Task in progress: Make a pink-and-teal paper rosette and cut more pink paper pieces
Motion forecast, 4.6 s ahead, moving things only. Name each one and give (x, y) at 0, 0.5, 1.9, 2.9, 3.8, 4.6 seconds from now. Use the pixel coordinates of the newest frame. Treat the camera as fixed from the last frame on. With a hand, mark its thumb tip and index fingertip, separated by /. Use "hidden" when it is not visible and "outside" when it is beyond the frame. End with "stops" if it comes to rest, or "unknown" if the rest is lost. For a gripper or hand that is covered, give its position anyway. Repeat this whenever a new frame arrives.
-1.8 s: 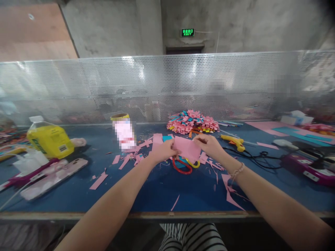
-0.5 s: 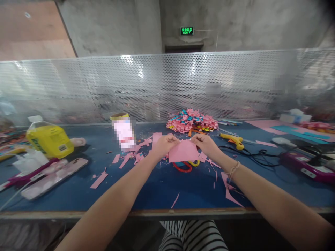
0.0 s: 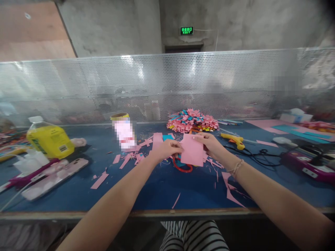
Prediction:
pink paper sheet: (192, 151) (189, 141) (189, 145) (185, 144) (183, 141) (188, 145)
left hand: (184, 151)/(181, 152) (182, 144)/(179, 143) (180, 145)/(179, 143) (182, 146)/(178, 142) (182, 139)/(178, 143) (188, 145)/(181, 146)
right hand: (193, 139)/(194, 140) (190, 144)/(187, 140) (192, 145)/(187, 141) (189, 146)/(187, 138) (188, 141)/(193, 144) (189, 141)/(191, 144)

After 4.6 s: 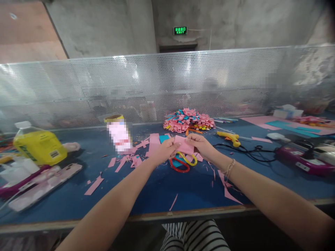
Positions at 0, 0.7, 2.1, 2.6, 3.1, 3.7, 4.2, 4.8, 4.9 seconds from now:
pink paper sheet: (184, 145) (182, 152) (178, 142) (182, 141) (182, 156) (179, 150) (178, 142) (178, 144) (177, 144)
left hand: (184, 145)/(177, 146) (179, 143)/(175, 149) (171, 136)/(171, 141) (182, 149)/(179, 136) (186, 155)/(187, 146) (187, 158)/(181, 145) (181, 147)/(177, 132) (183, 147)/(177, 140) (183, 149)/(177, 140)
right hand: (185, 141)/(188, 144) (185, 146)/(187, 152) (181, 147)/(184, 151) (187, 139)/(192, 146) (183, 148)/(185, 150) (184, 151)/(179, 154) (183, 155)/(179, 141) (184, 147)/(177, 146) (183, 150)/(177, 149)

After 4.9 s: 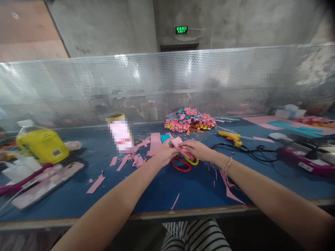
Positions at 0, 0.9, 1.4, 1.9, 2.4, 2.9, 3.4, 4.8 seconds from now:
pink paper sheet: (178, 144) (182, 137) (184, 142) (184, 145) (178, 139) (177, 138) (172, 138) (175, 130)
left hand: (184, 148)/(178, 139) (170, 147)/(170, 132) (171, 148)/(175, 136) (173, 140)/(175, 141) (164, 138)/(164, 135) (160, 137)/(159, 135) (157, 136)/(155, 135) (157, 132)/(155, 130)
right hand: (184, 149)/(178, 148) (195, 134)/(195, 129) (195, 134)/(197, 131) (194, 135)/(193, 133) (202, 132)/(198, 139) (190, 154)/(185, 142) (190, 145)/(186, 146) (201, 132)/(205, 133)

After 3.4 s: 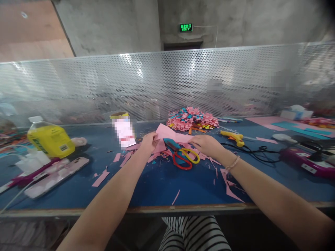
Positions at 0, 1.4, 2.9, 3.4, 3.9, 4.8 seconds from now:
pink paper sheet: (174, 137) (177, 128) (173, 138) (171, 134) (163, 128) (161, 125)
scissors with red and yellow handles: (182, 155) (182, 155) (182, 155) (182, 155) (180, 157) (192, 143)
right hand: (192, 144)/(188, 145) (203, 131)/(207, 132) (189, 155)/(179, 141) (193, 142)/(190, 143) (184, 152)/(185, 153) (196, 149)/(193, 137)

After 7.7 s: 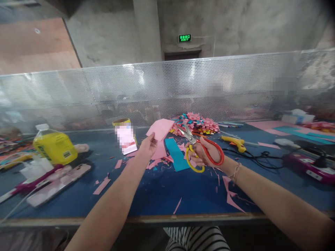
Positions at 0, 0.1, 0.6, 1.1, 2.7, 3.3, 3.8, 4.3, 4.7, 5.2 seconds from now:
left hand: (154, 134)/(152, 132) (153, 134)/(151, 132) (154, 134)/(152, 131) (155, 134)/(152, 131) (156, 135)/(153, 134) (156, 134)/(153, 133) (162, 131)/(160, 129) (160, 129)/(157, 125) stops
right hand: (200, 135)/(191, 149) (200, 135)/(190, 150) (200, 135)/(189, 150) (199, 135)/(190, 149) (199, 136)/(190, 148) (199, 136)/(190, 147) (200, 136)/(191, 148) (200, 137)/(190, 151) (199, 140)/(188, 153) (196, 141)/(188, 153)

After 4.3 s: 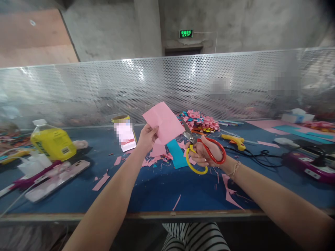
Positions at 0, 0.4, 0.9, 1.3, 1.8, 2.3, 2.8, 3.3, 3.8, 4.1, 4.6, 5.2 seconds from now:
pink paper sheet: (164, 123) (162, 122) (162, 123) (163, 125) (166, 126) (166, 126) (167, 126) (170, 126) stops
left hand: (160, 126)/(157, 122) (158, 126)/(154, 121) (157, 126)/(155, 121) (159, 128)/(158, 123) (162, 129)/(161, 124) (161, 129)/(160, 124) (162, 129)/(161, 126) (169, 132)/(165, 125) (170, 133)/(163, 123) stops
right hand: (200, 135)/(189, 148) (199, 137)/(188, 151) (196, 139)/(187, 150) (200, 135)/(190, 150) (200, 135)/(191, 151) (198, 136)/(190, 150) (203, 132)/(189, 147) (203, 134)/(191, 152) (201, 134)/(189, 151) (201, 133)/(197, 156) (200, 133)/(189, 151) (198, 135)/(189, 150)

